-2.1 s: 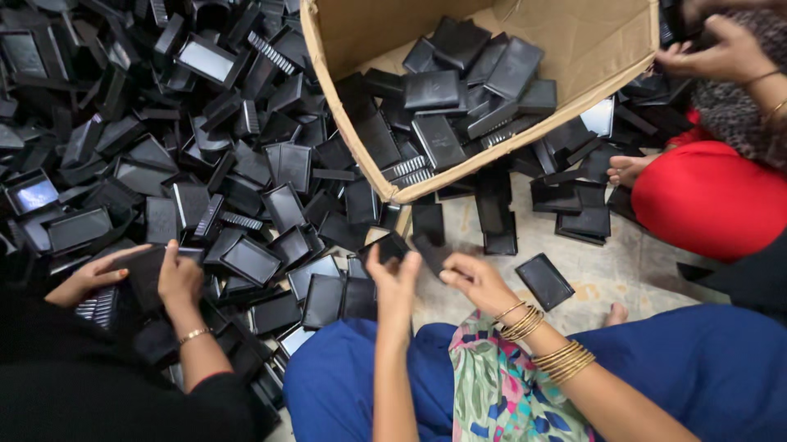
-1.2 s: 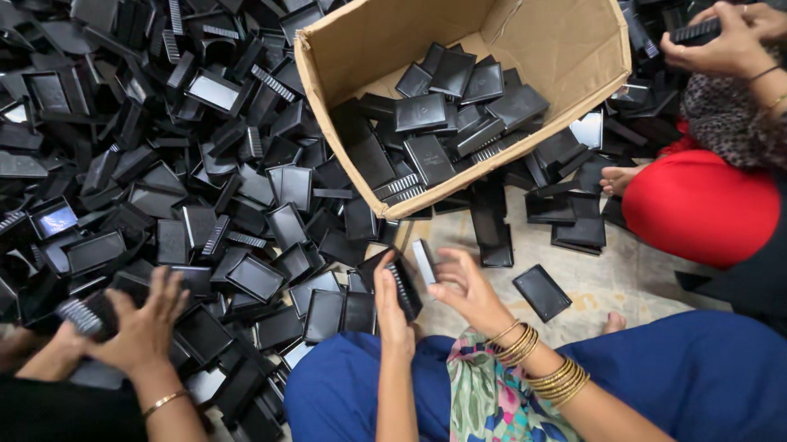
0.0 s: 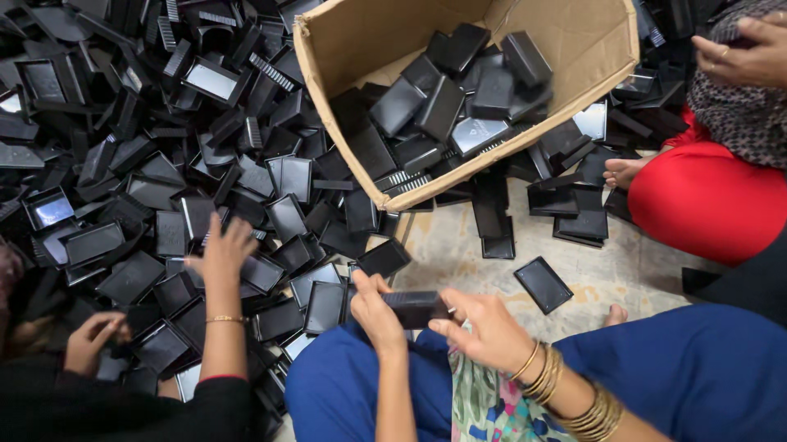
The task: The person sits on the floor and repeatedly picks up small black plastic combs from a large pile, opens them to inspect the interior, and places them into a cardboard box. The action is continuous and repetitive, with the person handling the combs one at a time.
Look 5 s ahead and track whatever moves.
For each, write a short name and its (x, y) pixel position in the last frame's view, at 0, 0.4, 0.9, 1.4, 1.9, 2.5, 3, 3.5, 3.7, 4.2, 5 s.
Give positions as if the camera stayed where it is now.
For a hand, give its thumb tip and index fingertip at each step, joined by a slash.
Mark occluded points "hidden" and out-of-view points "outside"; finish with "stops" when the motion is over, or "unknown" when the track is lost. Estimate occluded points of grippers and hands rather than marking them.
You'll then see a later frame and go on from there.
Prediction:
black plastic comb case: (416, 308) (440, 100) (445, 194) stops
black plastic comb case: (384, 259) (384, 259) (400, 265) (429, 315) (446, 322) (449, 358) (433, 382) (448, 122) (434, 112) hidden hidden
black plastic case lid: hidden hidden (480, 295) (499, 299) (457, 316) hidden hidden hidden hidden hidden hidden
black plastic comb case: hidden hidden hidden hidden hidden hidden hidden hidden hidden (510, 264) (449, 330)
left hand: (360, 283)/(388, 302) (279, 283)/(285, 275) (404, 286)/(402, 275) (419, 303)/(427, 290) (422, 314)/(446, 303) (408, 323)/(422, 341) (342, 348)/(397, 363) (345, 326)/(374, 327) (383, 303)/(400, 309) (452, 307)/(437, 284) (417, 311)/(449, 297)
right hand: (432, 321)/(430, 304) (408, 319)/(383, 318) (491, 286)/(487, 278) (501, 317)/(501, 285) (468, 344)/(465, 293) (461, 384)/(452, 345) (468, 411)/(476, 385) (507, 314)/(526, 287) (519, 214)/(537, 175) (538, 256)/(533, 244) (472, 354)/(478, 324)

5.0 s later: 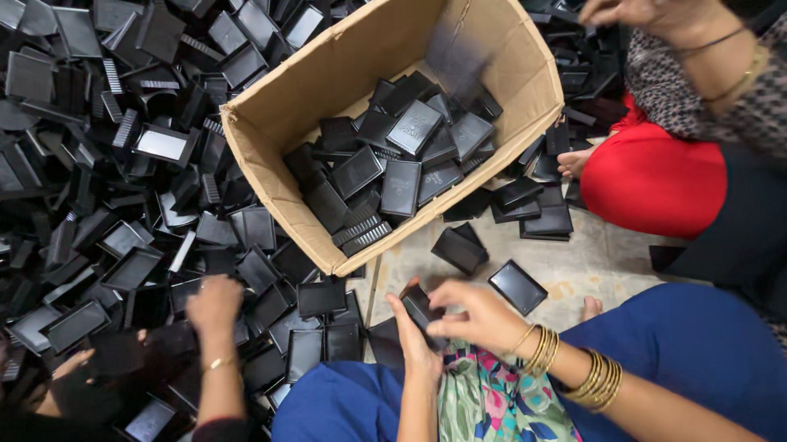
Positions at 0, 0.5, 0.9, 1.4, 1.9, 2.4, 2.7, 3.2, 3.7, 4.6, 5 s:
black plastic comb case: (422, 313) (415, 314) (415, 306) (417, 309) (391, 335) (405, 127) stops
black plastic comb case: (459, 250) (459, 250) (459, 250) (459, 250) (459, 250) (444, 245) (452, 274) (390, 301) (378, 308) (409, 303) (410, 309)
black plastic case lid: hidden hidden hidden hidden hidden hidden hidden hidden (439, 303) (413, 301) hidden
left hand: (385, 299)/(416, 281) (376, 298)/(406, 274) (375, 297)/(400, 275) (360, 297)/(387, 290) (301, 326)/(365, 320) (303, 316)/(322, 314) (336, 302)/(350, 304) (387, 283)/(389, 275) (343, 302)/(360, 281) (379, 292)/(392, 275) (360, 295)/(379, 290)
right hand: (437, 328)/(440, 299) (436, 331)/(430, 289) (424, 340)/(417, 283) (426, 328)/(419, 287) (420, 351)/(427, 329) (439, 286)/(437, 254) (458, 228)/(459, 208) (441, 305)/(422, 288) (445, 296)/(446, 297) (415, 329)/(410, 281) (417, 326)/(411, 293)

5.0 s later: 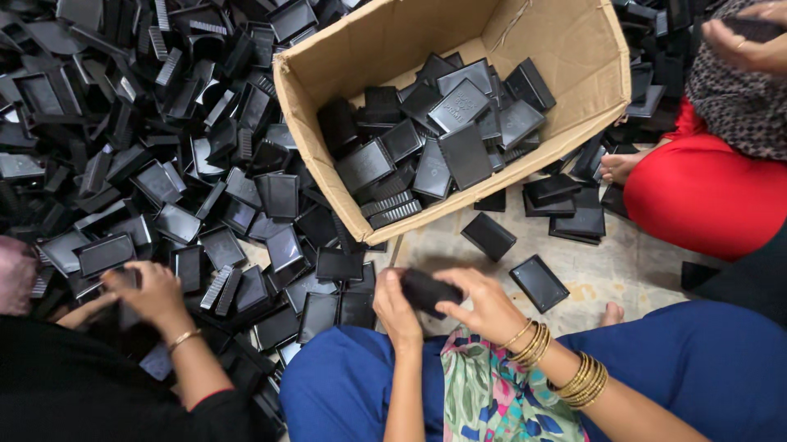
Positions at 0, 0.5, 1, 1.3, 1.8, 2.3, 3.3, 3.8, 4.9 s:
cardboard box: (451, 108) (451, 108) (455, 71) (464, 52) (472, 64) (480, 98) stops
black plastic comb case: (430, 292) (424, 265) (462, 85) (462, 85) (462, 85) (462, 85) (462, 85) hidden hidden
black plastic comb case: hidden hidden (325, 243) (325, 243) (375, 254) (464, 282) (454, 282) (445, 288) (436, 298)
left hand: (387, 271)/(405, 269) (330, 295)/(373, 279) (316, 285)/(328, 278) (337, 258)/(332, 251) (385, 265)/(379, 266) (435, 291)/(441, 271) (412, 288)/(407, 275) (413, 285)/(413, 261) (406, 286)/(418, 260)
right hand: (440, 309)/(438, 276) (440, 300)/(432, 259) (404, 195)/(394, 188) (408, 177)/(401, 163) (444, 195)/(413, 167) (469, 267)/(470, 264) (455, 310)/(464, 286) (443, 319)/(460, 290) (440, 319)/(438, 267)

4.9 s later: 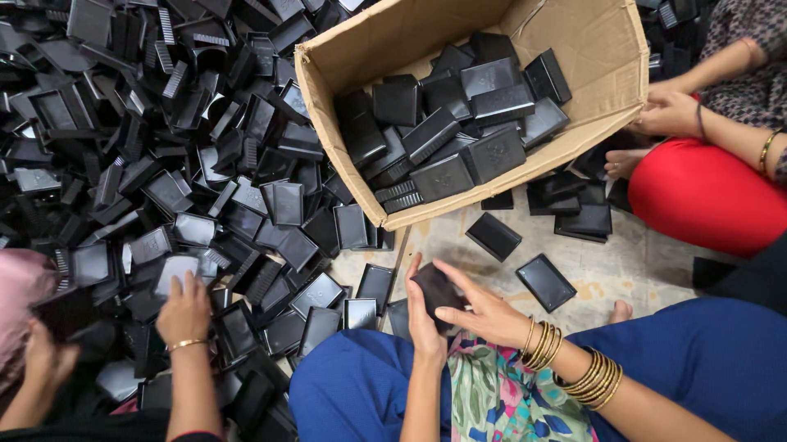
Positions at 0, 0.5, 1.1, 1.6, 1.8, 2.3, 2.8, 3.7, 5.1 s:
black plastic comb case: (438, 295) (424, 318) (442, 130) (442, 130) (442, 130) (442, 130) (442, 130) hidden hidden
black plastic comb case: hidden hidden hidden hidden hidden hidden (276, 278) (399, 290) (424, 294)
left hand: (406, 283)/(418, 257) (360, 289)/(398, 309) (278, 383)/(221, 407) (309, 273)/(302, 277) (371, 255)/(372, 244) (294, 274)/(264, 280) (303, 283)/(269, 277) (399, 284)/(393, 270) (384, 278)/(407, 278)
right hand: (440, 314)/(437, 263) (439, 340)/(432, 317) (436, 335)/(419, 313) (439, 322)/(443, 307) (477, 291)/(486, 284) (472, 272)/(473, 268) (466, 291)/(471, 259) (451, 297)/(459, 256) (440, 323)/(429, 274)

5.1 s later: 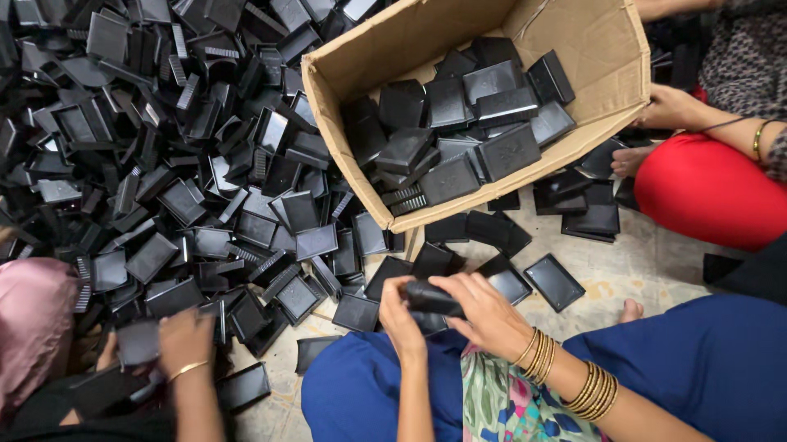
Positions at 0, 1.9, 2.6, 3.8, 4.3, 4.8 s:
black plastic comb case: (430, 298) hidden (425, 272) (448, 285) (445, 307) (536, 48)
right hand: (448, 326)/(436, 278) (489, 294)/(503, 259) (458, 276)/(467, 232) (442, 304)/(432, 262) (454, 332)/(455, 309) (480, 324)/(459, 307)

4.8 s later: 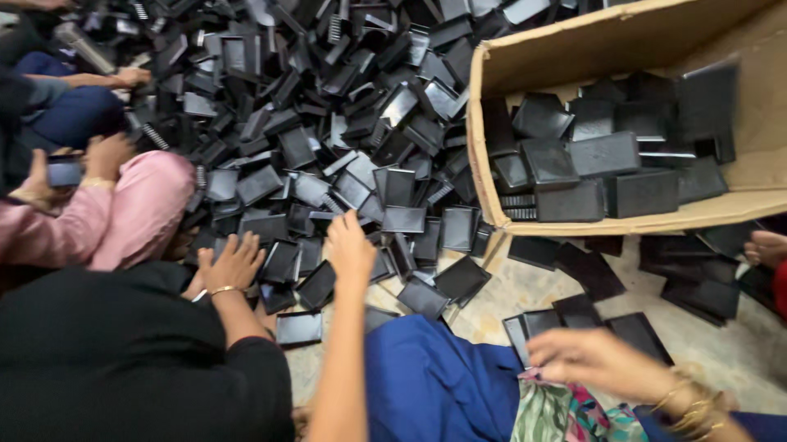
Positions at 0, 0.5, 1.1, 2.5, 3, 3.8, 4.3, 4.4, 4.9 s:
black plastic comb case: (710, 104) (692, 111) (692, 111) (692, 111) (692, 111) (692, 111) (692, 111) (692, 111) hidden
black plastic comb case: hidden (408, 272) (470, 309) (504, 312) (514, 312) (589, 212) (656, 128) (656, 128) hidden
black plastic case lid: hidden (534, 335) (526, 342) (529, 312) hidden hidden hidden hidden hidden
black plastic case tray: hidden hidden hidden hidden hidden (474, 288) (474, 288) (462, 266) (513, 306)
left hand: (366, 242)/(355, 218) (420, 263)/(394, 238) (455, 285)/(469, 274) (490, 290)/(504, 277) (502, 294)/(516, 280) (374, 304)/(412, 279) (394, 274)/(405, 272) (419, 270)/(421, 266) (508, 301)/(524, 289)
right hand: (548, 367)/(528, 341) (520, 355)/(530, 326) (543, 345)/(547, 325) (528, 341)/(538, 288) (527, 344)/(538, 285) (589, 253)/(560, 239) (466, 258)/(477, 253) (479, 267)/(490, 265) (558, 316)/(559, 311)

